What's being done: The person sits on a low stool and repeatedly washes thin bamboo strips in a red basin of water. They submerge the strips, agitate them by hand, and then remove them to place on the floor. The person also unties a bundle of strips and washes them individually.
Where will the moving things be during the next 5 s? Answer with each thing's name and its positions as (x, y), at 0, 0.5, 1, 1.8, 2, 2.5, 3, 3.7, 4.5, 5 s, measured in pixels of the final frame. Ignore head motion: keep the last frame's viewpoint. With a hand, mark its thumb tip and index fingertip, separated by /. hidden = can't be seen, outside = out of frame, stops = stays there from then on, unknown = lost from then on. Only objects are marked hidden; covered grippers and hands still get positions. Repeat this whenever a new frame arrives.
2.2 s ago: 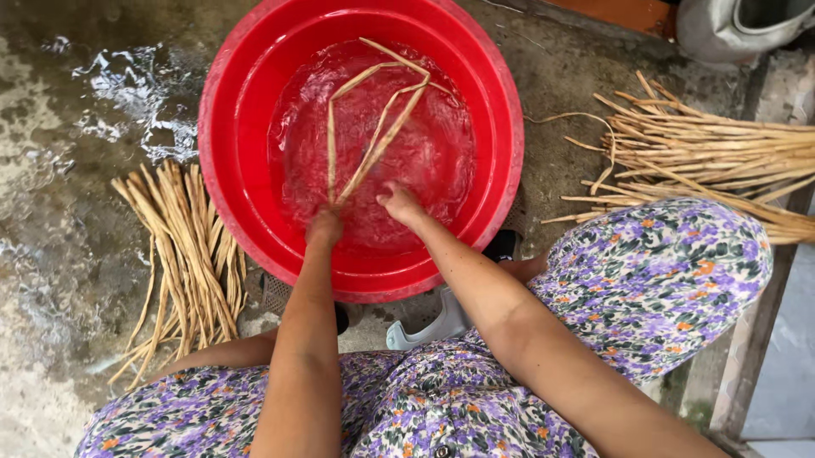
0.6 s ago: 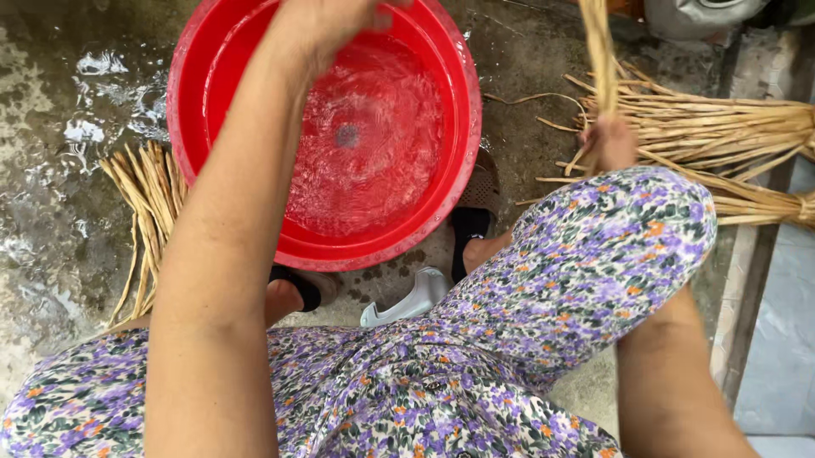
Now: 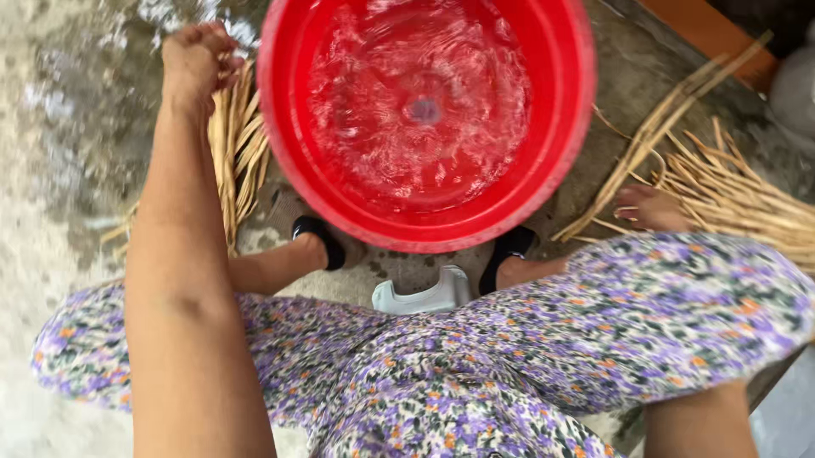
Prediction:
bunch of long bamboo strips: hidden hidden hidden (189, 121) (127, 68) (352, 90) (367, 80) (393, 86) (398, 60) (414, 142)
left hand: (224, 40)/(224, 29) (222, 158)/(207, 161) (239, 171)/(227, 172) (203, 131)/(189, 128) (175, 38)/(149, 3) (351, 83)/(370, 44) (286, 171)/(288, 127) (324, 177)/(327, 151) (415, 123)/(397, 127) (356, 166)/(364, 146)
right hand: (638, 195)/(631, 184) (608, 130)/(603, 94) (612, 130)/(606, 91) (594, 137)/(592, 96) (613, 148)/(614, 108) (591, 151)/(583, 114) (461, 99)/(490, 54) (463, 149)/(469, 151) (389, 107)/(389, 124) (588, 62)/(570, 66)

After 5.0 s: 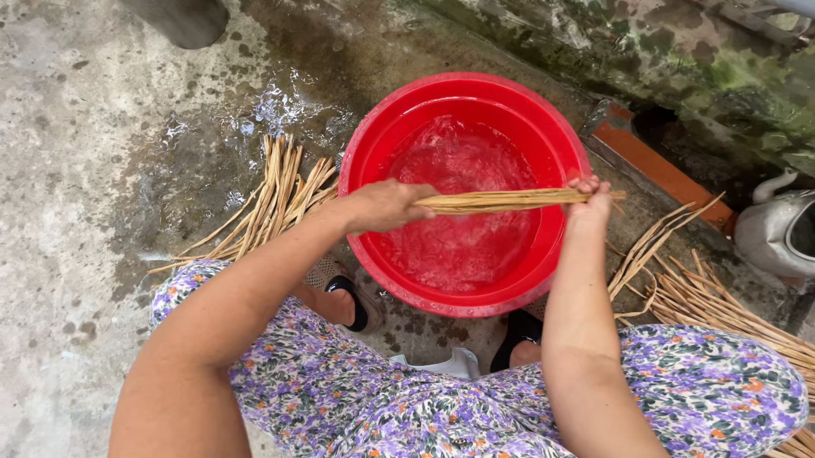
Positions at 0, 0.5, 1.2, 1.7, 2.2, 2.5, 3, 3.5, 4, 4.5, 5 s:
bunch of long bamboo strips: (497, 201) (496, 167) (462, 132) (460, 182) (419, 164) (422, 140) (484, 206) (403, 110) (439, 159) (436, 158) (433, 145)
left hand: (434, 215)/(438, 203) (452, 204)/(447, 189) (377, 159)/(383, 161) (454, 225)/(442, 226) (417, 168)/(424, 164) (435, 168)/(436, 161) (462, 216)/(459, 217) (429, 146)/(435, 131) (455, 185)/(458, 182) (458, 171)/(460, 173) (456, 161)/(460, 152)
right hand: (609, 181)/(596, 181) (471, 172)/(458, 174) (631, 207)/(603, 191) (470, 170)/(466, 166) (626, 174)/(583, 163) (467, 156)/(448, 147) (563, 164)/(553, 161) (529, 148)/(482, 151) (473, 146)/(464, 145) (455, 154)/(453, 155) (486, 143)/(453, 159)

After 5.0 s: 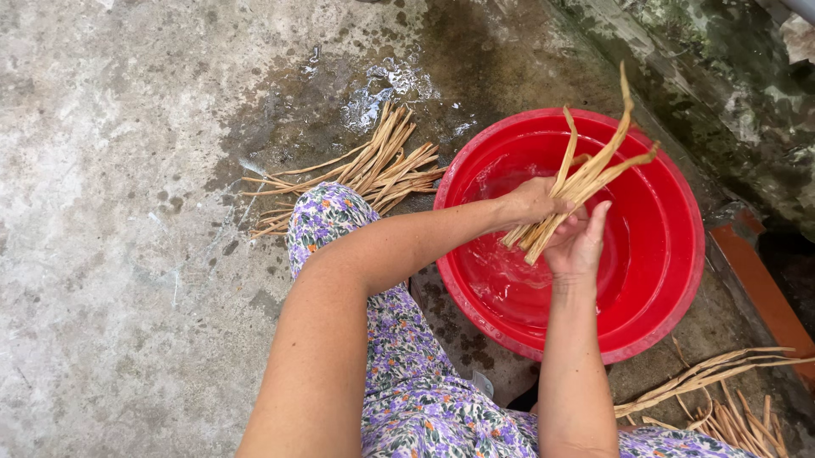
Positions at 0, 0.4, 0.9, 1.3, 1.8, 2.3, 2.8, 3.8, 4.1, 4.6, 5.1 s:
bunch of long bamboo strips: (586, 181) (590, 156) (593, 171) (603, 172) (608, 183) (605, 199) (620, 205) (576, 251) (562, 235) (554, 232) (560, 183)
left hand: (572, 206)/(577, 200) (579, 184)/(584, 176) (583, 213)/(586, 195) (579, 224)/(585, 201) (585, 230)/(577, 247) (564, 242)/(557, 252) (554, 234)/(546, 243) (490, 248)/(489, 253) (468, 210)/(471, 214) (458, 194)/(446, 204) (517, 234)/(501, 251)
right hand: (612, 202)/(572, 203) (583, 209)/(554, 191) (585, 213)/(560, 191) (588, 214)/(560, 192) (599, 203)/(586, 191) (587, 207)/(577, 193) (600, 210)/(587, 198) (699, 248)/(696, 236) (741, 288)/(727, 273) (749, 282)/(719, 265) (526, 206)/(518, 201)

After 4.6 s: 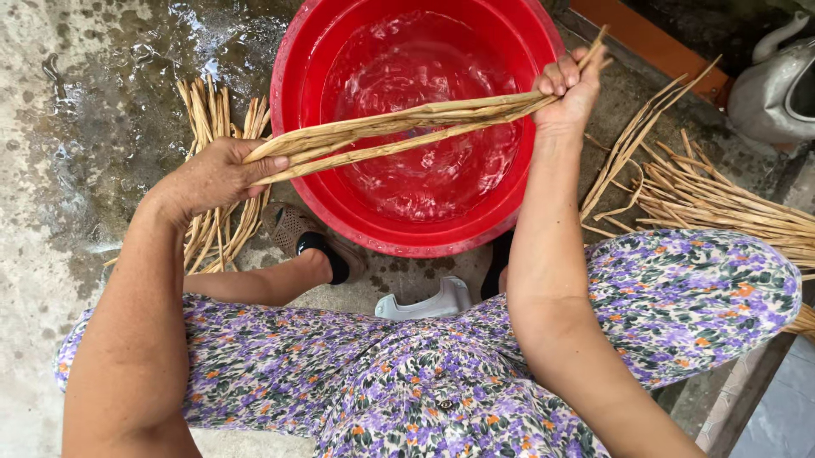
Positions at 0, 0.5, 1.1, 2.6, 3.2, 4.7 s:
bunch of long bamboo strips: (410, 129) (384, 73) (417, 73) (475, 156) (468, 133) (420, 111)
left hand: (285, 165)/(286, 179) (382, 153)/(383, 176) (368, 150)/(361, 143) (430, 219)/(418, 224) (447, 216)/(432, 218) (390, 205)/(378, 192)
right hand: (614, 46)/(582, 46) (368, 120)/(362, 118) (459, 112)/(464, 115) (492, 94)/(480, 94) (477, 73)/(461, 83) (410, 174)/(425, 159)

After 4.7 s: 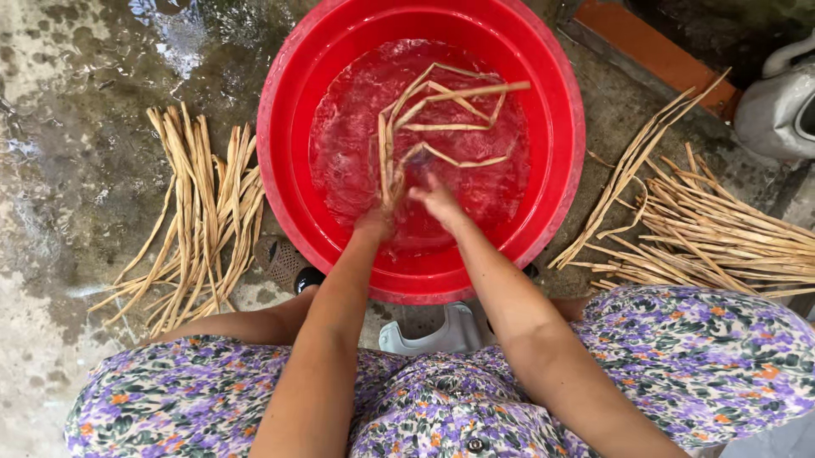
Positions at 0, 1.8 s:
bunch of long bamboo strips: (420, 114) (707, 185)
left hand: (391, 217)/(378, 203) (609, 102)/(608, 73)
right hand: (413, 186)/(427, 167) (663, 245)/(663, 243)

